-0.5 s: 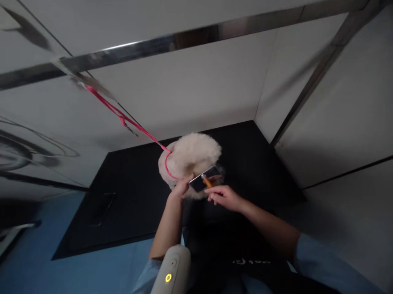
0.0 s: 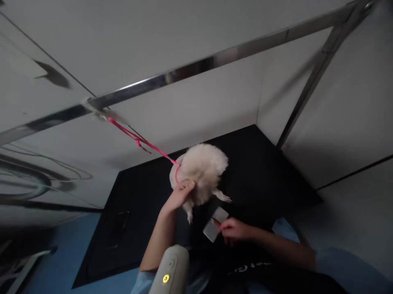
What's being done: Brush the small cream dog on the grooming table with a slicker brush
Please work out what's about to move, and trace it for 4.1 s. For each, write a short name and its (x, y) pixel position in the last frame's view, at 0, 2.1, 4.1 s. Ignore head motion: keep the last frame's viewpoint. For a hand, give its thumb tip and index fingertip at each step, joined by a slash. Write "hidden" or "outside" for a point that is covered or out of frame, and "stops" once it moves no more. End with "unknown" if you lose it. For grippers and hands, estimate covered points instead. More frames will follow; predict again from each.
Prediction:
slicker brush with orange handle: (217, 225) (232, 154) (232, 154)
right hand: (218, 232)/(216, 231) (231, 158)/(232, 162) (228, 162)/(232, 162)

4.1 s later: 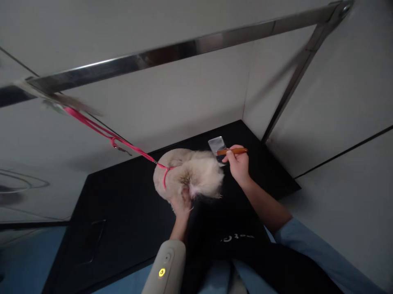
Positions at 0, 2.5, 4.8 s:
slicker brush with orange handle: (223, 150) (213, 168) (190, 171)
left hand: (184, 184)/(187, 189) (178, 180)/(178, 182) unknown
right hand: (218, 159)/(222, 159) (217, 168)/(221, 168) (192, 156)/(194, 151)

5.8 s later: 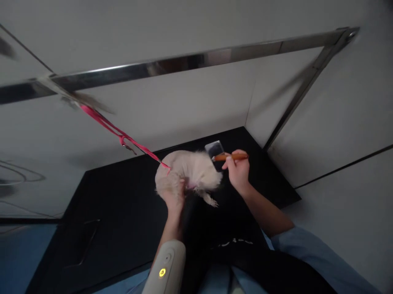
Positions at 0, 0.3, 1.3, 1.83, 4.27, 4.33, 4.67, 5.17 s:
slicker brush with orange handle: (220, 156) (223, 161) (195, 159) (192, 169) (198, 191) (202, 172) (197, 173) (193, 164)
small cream dog: (187, 175) (186, 174) (187, 185) (189, 185) (187, 189) stops
left hand: (182, 177)/(172, 171) (180, 174)/(174, 170) (180, 194)/(183, 187) (177, 193)/(184, 187) (194, 204)/(187, 199) stops
right hand: (218, 161)/(223, 160) (219, 168)/(223, 168) (193, 165)/(195, 161) (191, 171)/(190, 167) (200, 182)/(202, 180) (203, 175)/(204, 174) (197, 178)/(198, 175) (192, 175)/(193, 171)

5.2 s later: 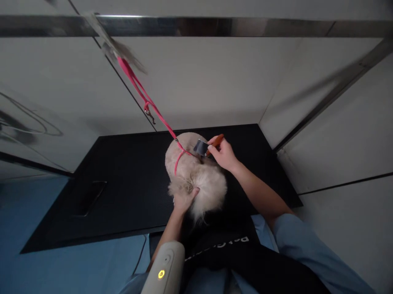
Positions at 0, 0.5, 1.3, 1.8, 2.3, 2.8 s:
slicker brush with orange handle: (205, 147) (200, 156) (190, 172) (187, 179) (199, 148) (223, 156)

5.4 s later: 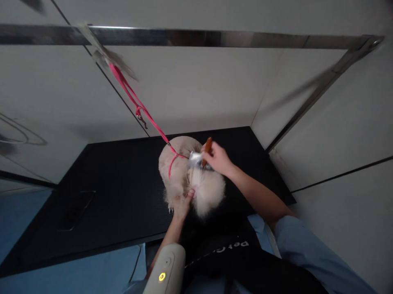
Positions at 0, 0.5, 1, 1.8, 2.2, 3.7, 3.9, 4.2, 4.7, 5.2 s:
slicker brush with orange handle: (200, 158) (188, 170) (186, 180) (190, 163) hidden (200, 210) (186, 210) (191, 189) (194, 183) (178, 196)
small cream dog: (190, 175) (190, 177) (190, 177) (192, 175) (192, 174) (193, 165) (193, 167) (194, 164) (194, 161) (193, 159)
right hand: (201, 156)/(201, 153) (189, 165)/(191, 162) (188, 171)/(189, 168) (190, 156)/(192, 155) unknown

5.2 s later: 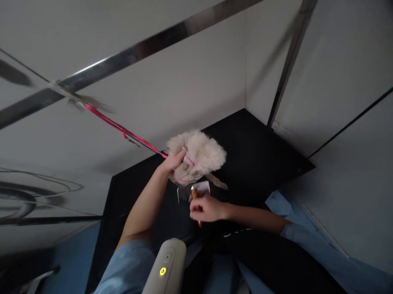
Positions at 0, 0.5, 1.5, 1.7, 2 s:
slicker brush with orange handle: (194, 194) (191, 197) (191, 200) (198, 190) (213, 180)
left hand: (187, 144)/(192, 141) (184, 144)/(188, 141) (190, 156)/(194, 150) (203, 158)/(205, 158) (215, 169)/(216, 163)
right hand: (192, 208)/(193, 209) (191, 207)/(196, 207) (188, 224)/(192, 223) (196, 216)/(200, 216) (213, 208)/(216, 209)

